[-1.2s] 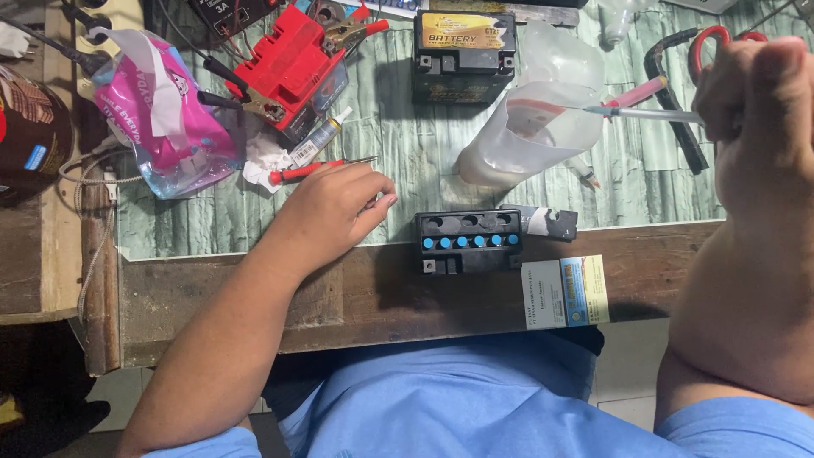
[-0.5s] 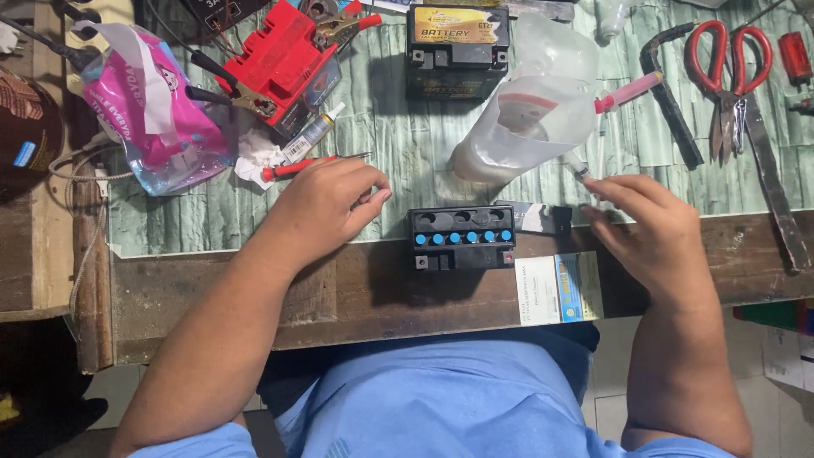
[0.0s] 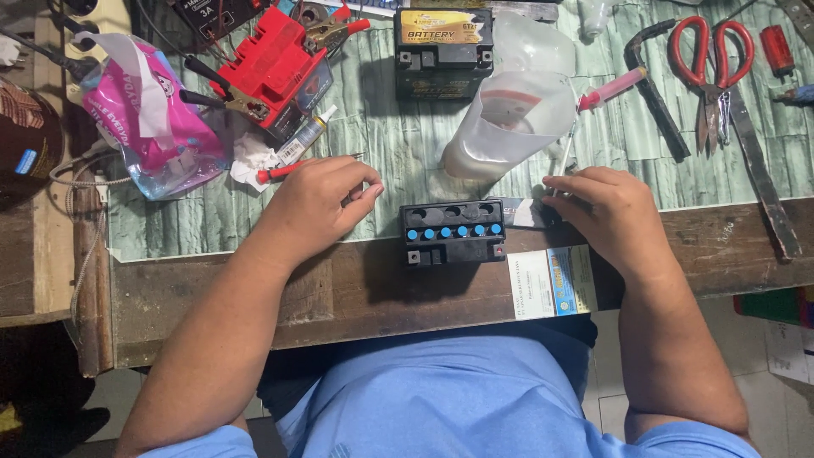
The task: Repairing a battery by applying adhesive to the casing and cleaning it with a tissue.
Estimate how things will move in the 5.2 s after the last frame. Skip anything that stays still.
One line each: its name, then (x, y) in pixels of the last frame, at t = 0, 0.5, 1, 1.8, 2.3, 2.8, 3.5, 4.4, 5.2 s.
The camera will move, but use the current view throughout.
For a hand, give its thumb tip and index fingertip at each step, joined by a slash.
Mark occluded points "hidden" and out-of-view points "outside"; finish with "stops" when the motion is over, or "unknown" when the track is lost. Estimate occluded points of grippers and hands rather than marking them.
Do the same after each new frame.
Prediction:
left hand: (377, 188)/(373, 191) (379, 193)/(376, 192) (411, 236)/(417, 229) (390, 241)/(413, 241) (392, 243)/(412, 242) (387, 242)/(408, 244) (397, 237)/(411, 240) (334, 264)/(334, 259) (311, 227)/(310, 222)
right hand: (546, 201)/(548, 184) (544, 199)/(547, 167) (514, 234)/(511, 223) (505, 235)/(511, 242) (502, 231)/(508, 239) (508, 228)/(521, 240) (497, 227)/(511, 240) (435, 337)/(438, 330) (316, 297)/(318, 293)

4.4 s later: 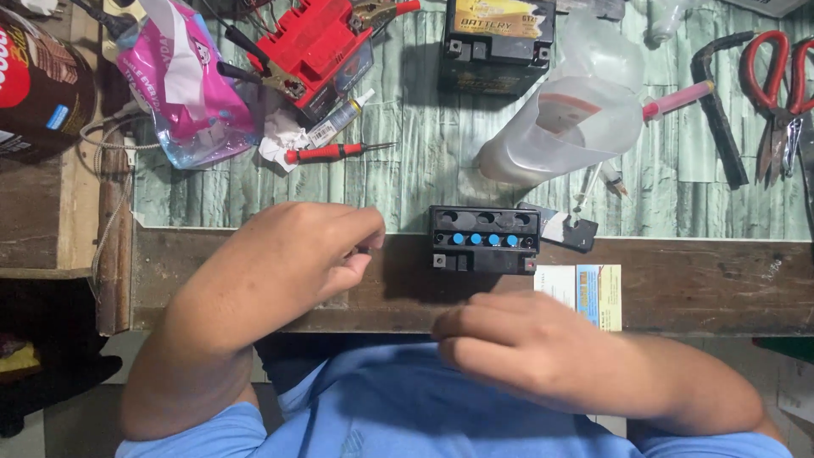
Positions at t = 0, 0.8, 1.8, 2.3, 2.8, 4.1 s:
left hand: (354, 261)/(356, 256) (333, 217)/(333, 212) (327, 213)/(331, 195) (322, 198)/(321, 199) (422, 249)/(424, 242) (457, 232)/(453, 245)
right hand: (455, 356)/(457, 347) (331, 289)/(333, 284) (311, 323)/(324, 251) (341, 328)/(328, 318) (517, 276)/(529, 280) (533, 243)/(525, 249)

